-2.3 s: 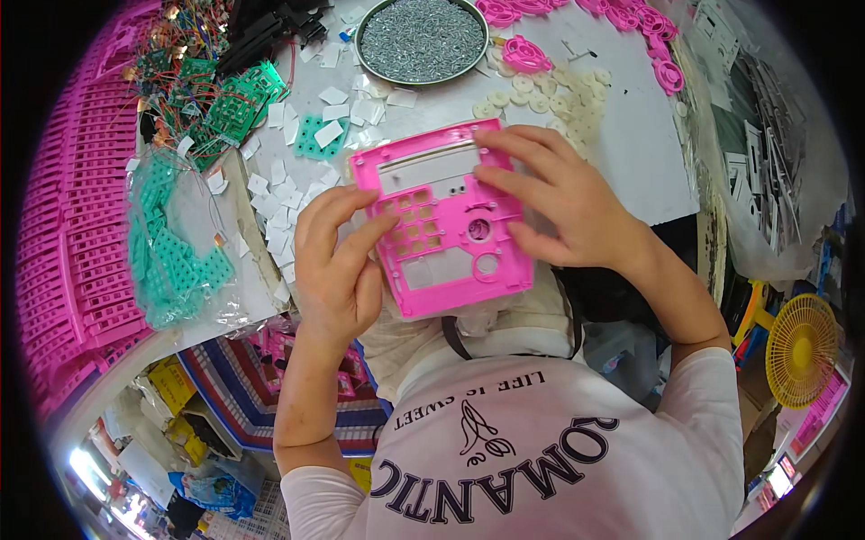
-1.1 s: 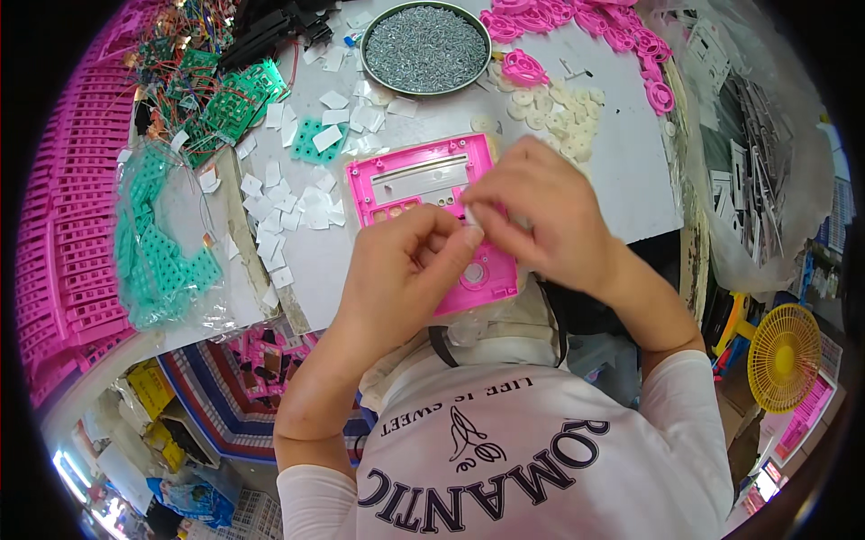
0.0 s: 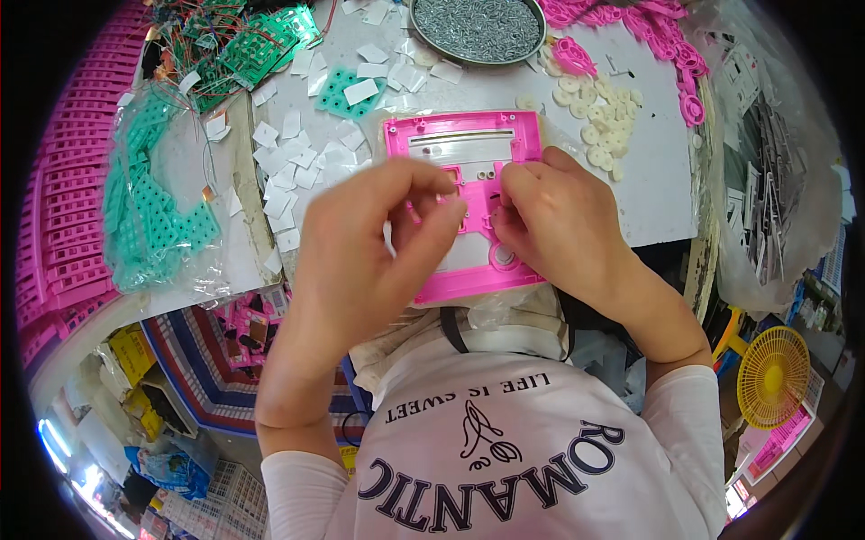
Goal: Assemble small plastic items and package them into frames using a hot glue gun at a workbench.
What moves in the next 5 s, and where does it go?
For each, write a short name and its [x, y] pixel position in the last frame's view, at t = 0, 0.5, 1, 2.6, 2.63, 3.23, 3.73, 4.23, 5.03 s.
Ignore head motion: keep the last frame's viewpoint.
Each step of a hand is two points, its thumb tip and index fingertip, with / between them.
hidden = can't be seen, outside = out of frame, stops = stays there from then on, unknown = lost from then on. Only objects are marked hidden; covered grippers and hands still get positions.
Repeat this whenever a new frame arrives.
gray electric screwdriver: hidden hidden hidden [786, 283] [790, 279] [766, 236] [749, 230] [676, 266] [730, 36]
left hand: [448, 203]/[445, 186] [462, 22]/[449, 14] [477, 6]/[451, 8] [507, 271]/[506, 235] [504, 271]/[502, 231] [491, 277]/[497, 231] [483, 267]/[498, 234] [479, 270]/[488, 243] [177, 179]/[173, 173]
right hand: [507, 214]/[519, 201] [652, 44]/[656, 8] unknown

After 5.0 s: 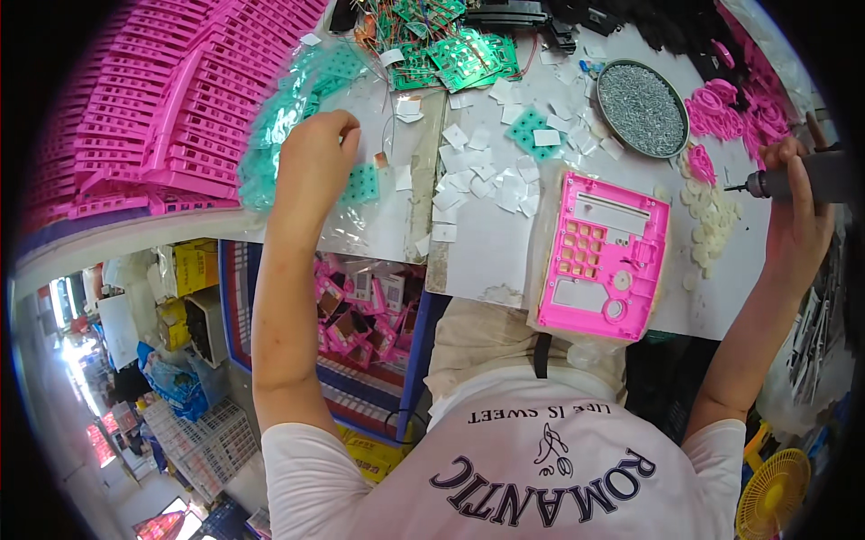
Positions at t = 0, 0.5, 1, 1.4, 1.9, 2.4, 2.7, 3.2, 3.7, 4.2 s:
copper foil tab with gray wire: [381, 159] [396, 145] [469, 229] stops
teal rubber keypad: [359, 184] [359, 184] [366, 185] [364, 109] [569, 296] [579, 309] [570, 315] [567, 356] [585, 251] [580, 245]
left hand: [353, 132]/[349, 125] [399, 124]/[394, 125] [361, 178]/[362, 161] [354, 118]/[344, 106] [536, 289]/[542, 278] [539, 310]/[556, 292] [536, 306]/[552, 298] [545, 355]/[560, 329] [498, 304]/[501, 276] [455, 155]/[445, 137]
right hand: [792, 161]/[795, 125] [791, 214]/[815, 189] [768, 256]/[784, 221] [741, 259]/[752, 225] [585, 311]/[584, 264] [601, 319]/[605, 295] [598, 327]/[603, 314] [581, 362]/[580, 335] [587, 250]/[594, 219] [553, 343]/[567, 253]

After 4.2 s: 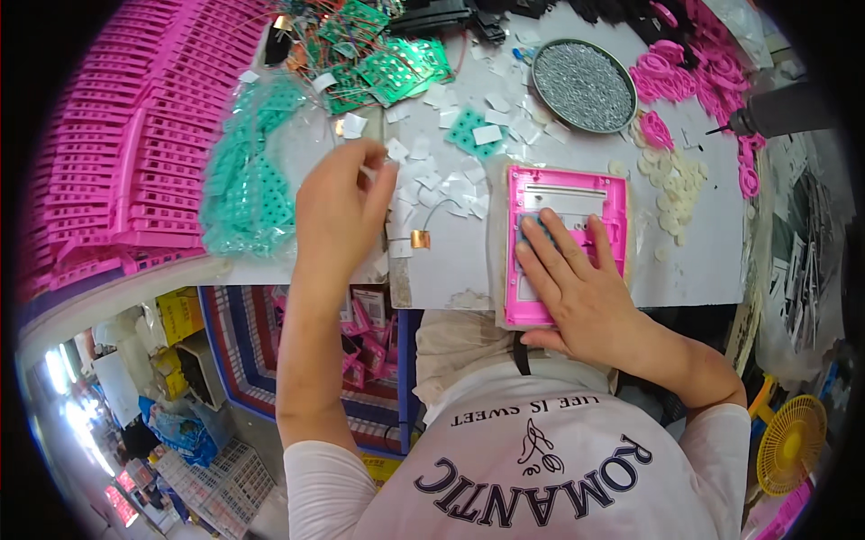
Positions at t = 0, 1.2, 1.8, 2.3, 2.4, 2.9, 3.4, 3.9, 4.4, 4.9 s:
teal rubber keypad: [537, 238] [552, 262] [552, 262] [552, 262] [552, 262] [552, 262] [552, 262] [552, 262] [552, 262] hidden
brown and green circuit board with wires: hidden [371, 203] [381, 262] [377, 247] [383, 249] [378, 253] [349, 311] [529, 356] [560, 269] [545, 242]
left hand: [394, 174]/[381, 157] [379, 255]/[399, 236] [398, 284]/[414, 246] [388, 260]/[403, 242] [392, 262]/[407, 244] [377, 273]/[399, 244] [381, 317]/[386, 288] [526, 377]/[549, 351] [540, 357]/[553, 309] [543, 352]/[554, 295]
right hand: [527, 339]/[524, 248] [496, 245]/[511, 212] [490, 247]/[485, 229] [517, 227]/[513, 208] [527, 215]/[522, 197] [496, 245]/[480, 225] [517, 316]/[486, 289] [602, 383]/[595, 345] [576, 271]/[558, 235] [557, 235]/[537, 200]

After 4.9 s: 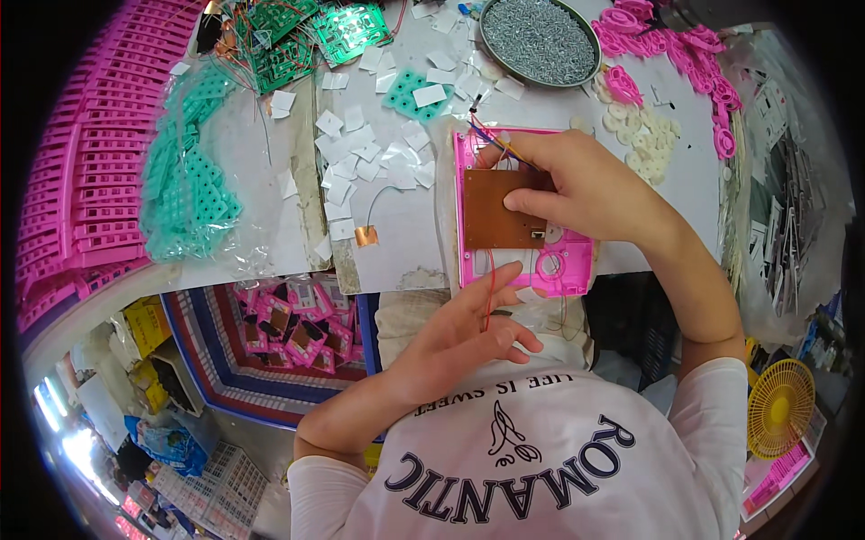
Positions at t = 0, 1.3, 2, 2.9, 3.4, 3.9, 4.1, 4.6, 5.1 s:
gray electric screwdriver: hidden hidden hidden [778, 103] [771, 184] [732, 227] [736, 212] [706, 196] [784, 253]
left hand: [509, 333]/[518, 267] [483, 302]/[491, 235] [532, 15]/[516, 9] [504, 227]/[495, 223] [498, 236]/[498, 232] [505, 236]/[502, 230] [499, 241]/[492, 234] [500, 244]/[490, 234] [528, 231]/[526, 227]
right hand: [518, 200]/[493, 162] [522, 283]/[507, 224] [503, 291]/[503, 232] unknown

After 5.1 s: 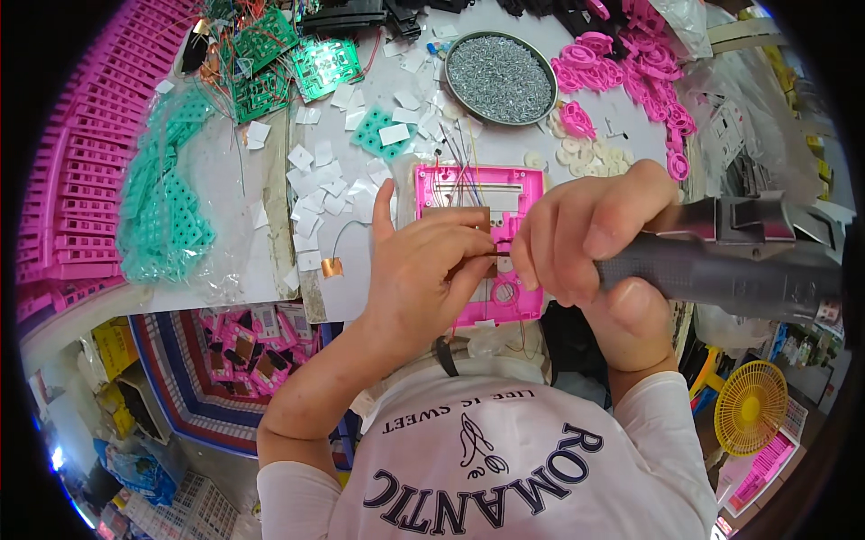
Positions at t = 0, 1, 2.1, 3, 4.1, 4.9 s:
gray electric screwdriver: [723, 263] [634, 323] [648, 203] [657, 58] stops
left hand: [483, 262]/[481, 258] [471, 60]/[465, 55] [423, 302]/[401, 294] [374, 268]/[368, 253] [437, 302]/[436, 282] [437, 283]/[447, 280]
right hand: [636, 302]/[610, 220] [460, 328]/[469, 303] [428, 241]/[454, 207] [497, 318]/[477, 317] [475, 279]/[467, 267] [472, 286]/[466, 272]

